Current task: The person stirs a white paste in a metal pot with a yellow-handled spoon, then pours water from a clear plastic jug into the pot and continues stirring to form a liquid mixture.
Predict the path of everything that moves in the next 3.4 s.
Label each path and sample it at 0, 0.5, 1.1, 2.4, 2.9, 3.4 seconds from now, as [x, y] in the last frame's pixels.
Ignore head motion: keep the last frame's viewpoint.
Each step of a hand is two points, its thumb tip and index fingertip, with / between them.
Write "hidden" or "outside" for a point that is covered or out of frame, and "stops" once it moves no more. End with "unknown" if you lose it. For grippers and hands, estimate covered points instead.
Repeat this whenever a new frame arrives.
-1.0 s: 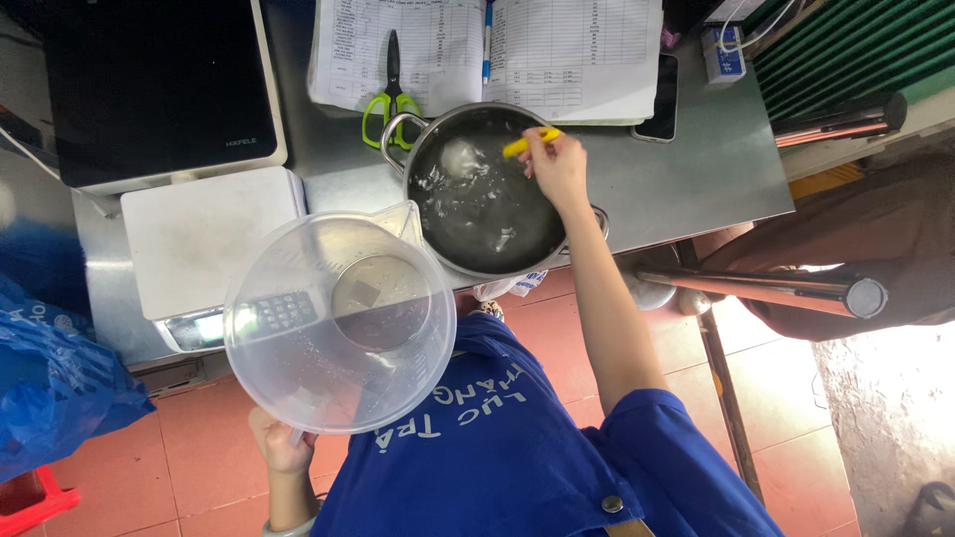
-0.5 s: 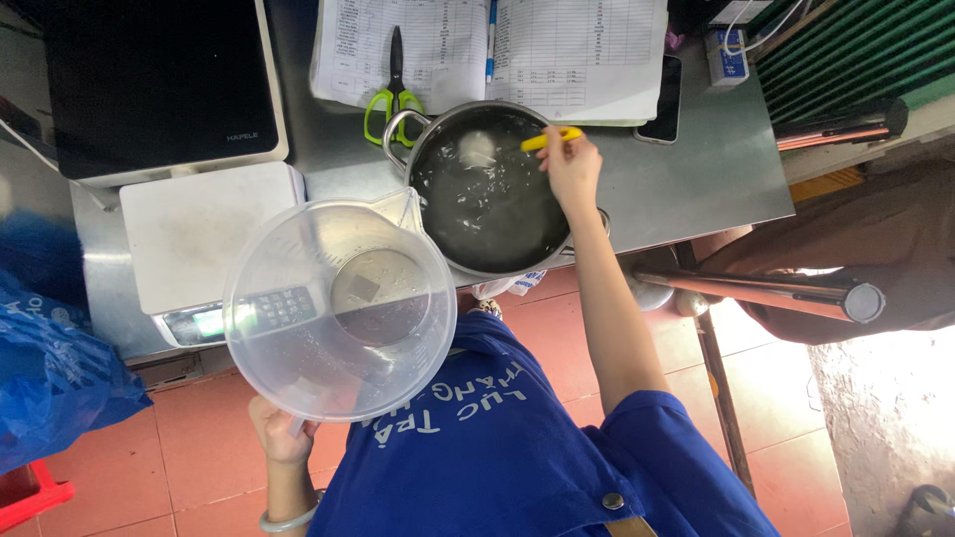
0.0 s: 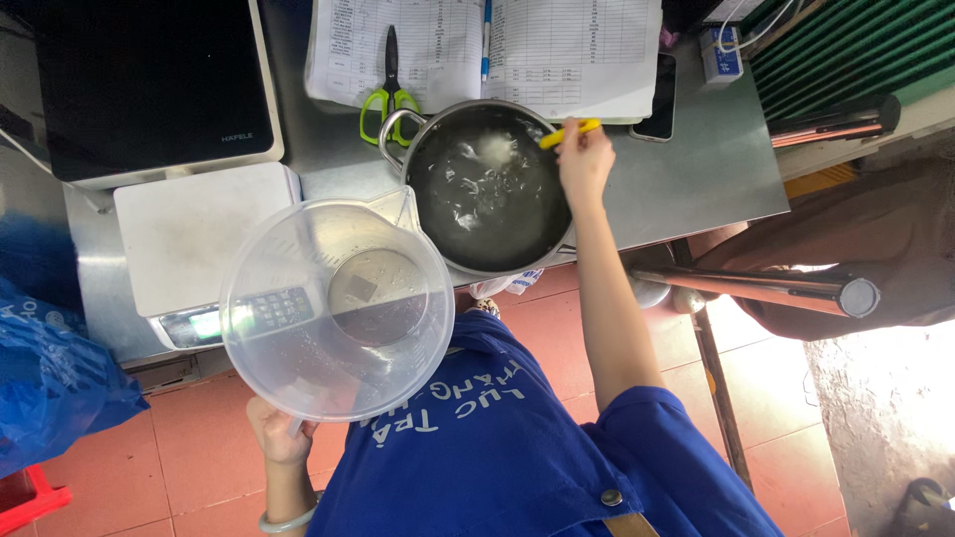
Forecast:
clear plastic measuring jug: [339, 309] [339, 294] [354, 250] [412, 176] outside [891, 128]
yellow-handled spoon: [546, 142] [561, 206] [538, 166] hidden [563, 186] [563, 186]
left hand: [288, 398]/[312, 404] [310, 393]/[337, 398] [378, 362]/[408, 364] [254, 348]/[311, 334] [845, 168]/[826, 202] [820, 173]/[784, 190]
right hand: [562, 120]/[558, 130] [578, 175]/[573, 181] [558, 161]/[548, 156] [567, 188]/[573, 172] [825, 270]/[817, 254] [755, 273]/[749, 264]

